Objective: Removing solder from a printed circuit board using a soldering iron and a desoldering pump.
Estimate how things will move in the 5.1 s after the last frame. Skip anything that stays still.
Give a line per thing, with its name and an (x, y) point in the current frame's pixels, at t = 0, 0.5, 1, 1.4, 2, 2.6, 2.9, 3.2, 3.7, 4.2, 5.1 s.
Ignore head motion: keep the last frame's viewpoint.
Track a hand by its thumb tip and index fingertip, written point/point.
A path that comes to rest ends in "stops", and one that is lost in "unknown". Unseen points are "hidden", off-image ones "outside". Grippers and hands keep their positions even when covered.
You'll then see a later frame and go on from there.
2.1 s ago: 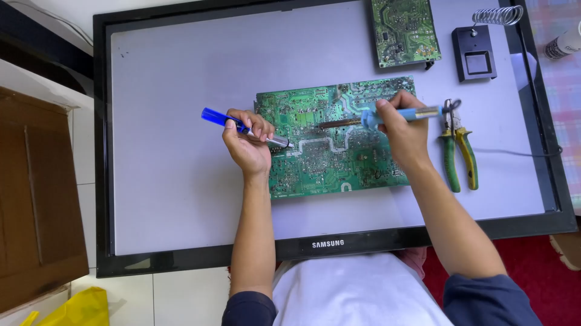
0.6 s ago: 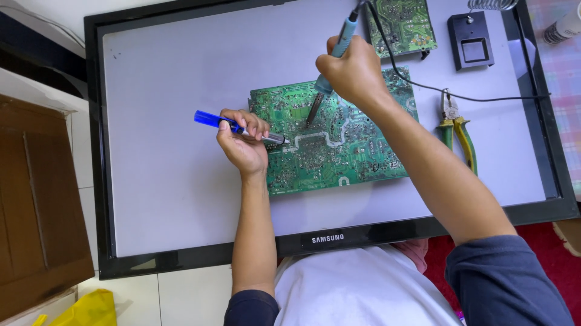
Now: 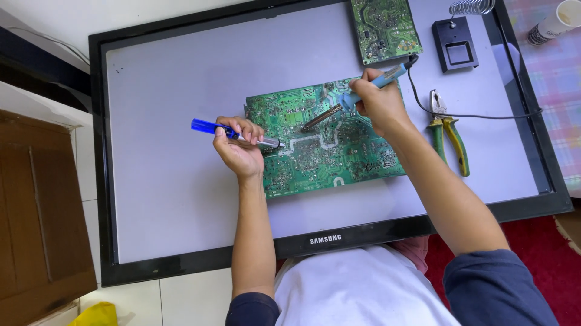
light blue soldering iron: (356, 96) (348, 89) (326, 95) (355, 118) (342, 111) (348, 112) (347, 112) (346, 109) (351, 107) (328, 106) (347, 105)
right hand: (351, 83)/(359, 94) (339, 77)/(357, 86) (312, 101)/(332, 99) (349, 115)/(356, 116) (331, 107)/(338, 111) (337, 114)/(342, 114) (334, 112)/(342, 113) (336, 107)/(342, 109) (341, 100)/(351, 101) (318, 108)/(323, 106) (349, 90)/(357, 91)

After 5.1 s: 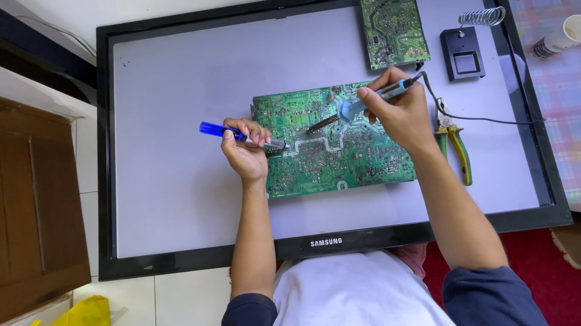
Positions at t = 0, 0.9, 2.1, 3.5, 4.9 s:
right hand: (358, 92)/(366, 94) (354, 102)/(366, 97) (360, 86)/(374, 82) (368, 108)/(373, 102) (360, 98)/(376, 89)

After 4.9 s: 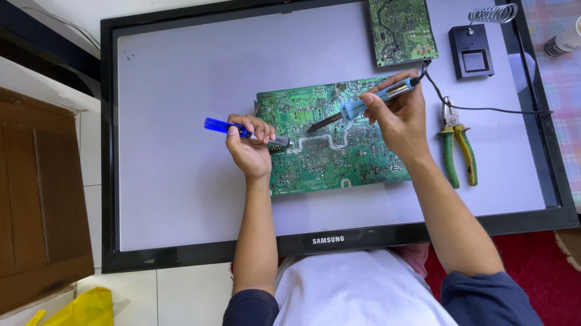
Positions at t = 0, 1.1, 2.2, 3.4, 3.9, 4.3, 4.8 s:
light blue soldering iron: (360, 106) (360, 106) (355, 111) (363, 107) (386, 103) (394, 97) (360, 107)
blue and silver desoldering pump: (248, 133) (248, 134) (251, 129) (276, 111) (283, 111) (288, 104) (260, 135)
left hand: (233, 126)/(249, 130) (233, 126)/(249, 131) (238, 121)/(252, 127) (265, 99)/(279, 104) (277, 99)/(291, 106) (301, 96)/(302, 99) (225, 128)/(269, 139)
right hand: (366, 95)/(382, 87) (368, 95)/(384, 87) (350, 109)/(367, 96) (368, 97)/(379, 93) (393, 92)/(407, 89) (408, 85)/(419, 83) (370, 94)/(385, 89)

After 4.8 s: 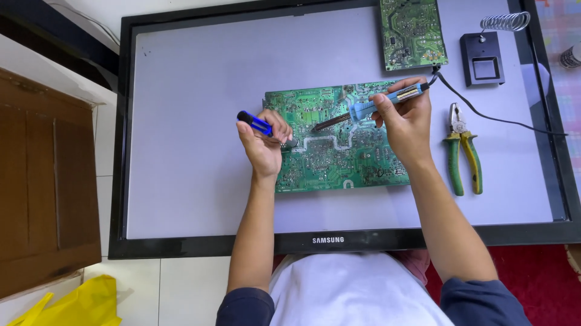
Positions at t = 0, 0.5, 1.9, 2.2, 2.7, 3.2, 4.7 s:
light blue soldering iron: (367, 109) (355, 102) (364, 108) (365, 113) (364, 113) (363, 115) (362, 105)
blue and silver desoldering pump: (267, 131) (269, 129) (266, 133) (269, 133) (278, 138) (236, 138) (242, 139)
left hand: (234, 122)/(276, 136) (267, 118)/(282, 132) (251, 123)/(271, 132) (242, 122)/(277, 136) (270, 128)/(290, 146) (203, 131)/(238, 140) (236, 132)/(249, 134)
right hand: (378, 95)/(393, 91) (353, 99)/(362, 88) (371, 98)/(381, 96) (370, 105)/(383, 102) (368, 106)/(380, 102) (368, 109)/(380, 104) (366, 91)/(377, 91)

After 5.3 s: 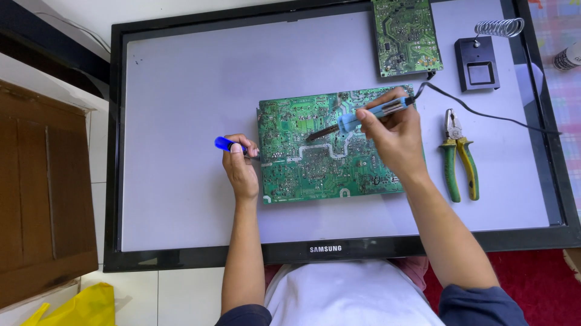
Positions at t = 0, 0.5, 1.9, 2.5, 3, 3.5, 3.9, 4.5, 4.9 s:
light blue soldering iron: (356, 120) (356, 117) (359, 111) (339, 124) (328, 109) (362, 114) (387, 120) (370, 123) (360, 122)
blue and silver desoldering pump: (240, 149) (221, 151) (258, 126) (265, 123) (261, 123) (273, 124) (283, 122) (245, 122) (228, 143)
left hand: (234, 144)/(249, 146) (210, 143)/(225, 143) (247, 117)/(263, 118) (255, 112)/(270, 115) (248, 114)/(263, 115) (264, 113)/(279, 115) (279, 113)/(293, 116) (244, 116)/(259, 116) (198, 138)/(234, 145)
right hand: (356, 113)/(369, 108) (358, 109)/(370, 106) (370, 98)/(376, 98) (337, 125)/(333, 117) (320, 110)/(326, 103) (374, 102)/(378, 103) (402, 105)/(405, 108) (386, 110)/(393, 109) (372, 110)/(380, 108)

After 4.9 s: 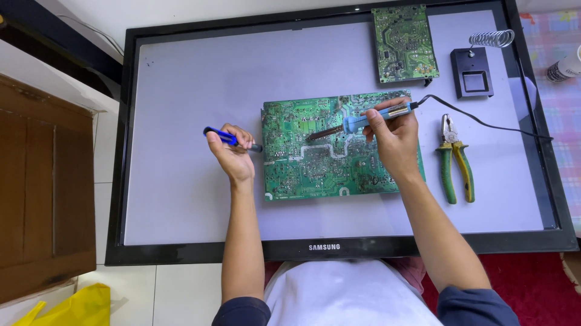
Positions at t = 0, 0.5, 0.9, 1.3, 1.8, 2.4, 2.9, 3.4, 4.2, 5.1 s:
light blue soldering iron: (360, 122) (334, 112) (315, 110) (323, 102) (337, 104) (345, 125) (345, 109) (347, 115) (356, 103) (350, 137)
left hand: (204, 134)/(239, 143) (227, 127)/(246, 140) (236, 126)/(246, 130) (223, 132)/(234, 135) (233, 131)/(245, 134) (234, 131)/(247, 134) (231, 132)/(244, 135) (227, 132)/(240, 134) (227, 135)/(240, 137) (228, 139)/(241, 139)
right hand: (371, 110)/(378, 109) (327, 105)/(342, 100) (305, 105)/(319, 106) (316, 92)/(333, 92) (339, 89)/(349, 91) (343, 118)/(351, 116) (343, 99)/(352, 96) (345, 112)/(347, 106) (362, 92)/(367, 87) (355, 141)/(357, 136)

